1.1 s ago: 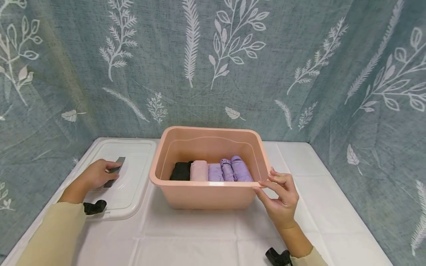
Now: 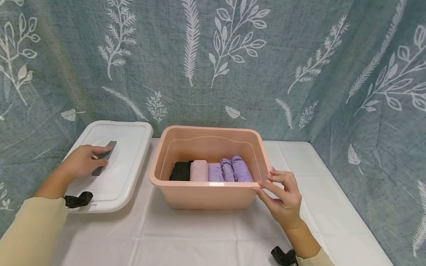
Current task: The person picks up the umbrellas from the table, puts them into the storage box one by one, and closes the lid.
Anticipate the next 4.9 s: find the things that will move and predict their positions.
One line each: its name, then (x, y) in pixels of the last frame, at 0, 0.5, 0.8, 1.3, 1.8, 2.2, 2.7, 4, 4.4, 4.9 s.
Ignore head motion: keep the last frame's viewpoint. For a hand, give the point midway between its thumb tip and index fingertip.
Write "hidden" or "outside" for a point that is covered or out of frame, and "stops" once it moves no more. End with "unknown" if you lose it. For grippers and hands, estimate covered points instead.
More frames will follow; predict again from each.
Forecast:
white plastic lid with gray handle: (105, 163) (106, 147) (110, 139) (132, 127) (158, 129) (178, 135) (199, 149) (212, 153) stops
left hand: (106, 154) (107, 139) (111, 130) (131, 119) (153, 122) (174, 129) (195, 142) (207, 149) stops

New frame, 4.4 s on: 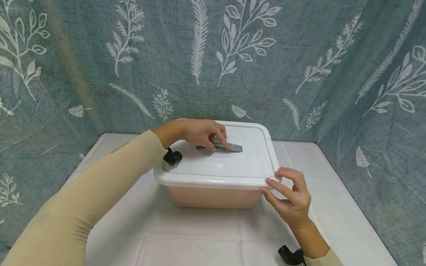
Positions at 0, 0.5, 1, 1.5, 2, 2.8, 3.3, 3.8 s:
left hand: (214, 148) (214, 150) (204, 142) (175, 144) (163, 141) (164, 142) unknown

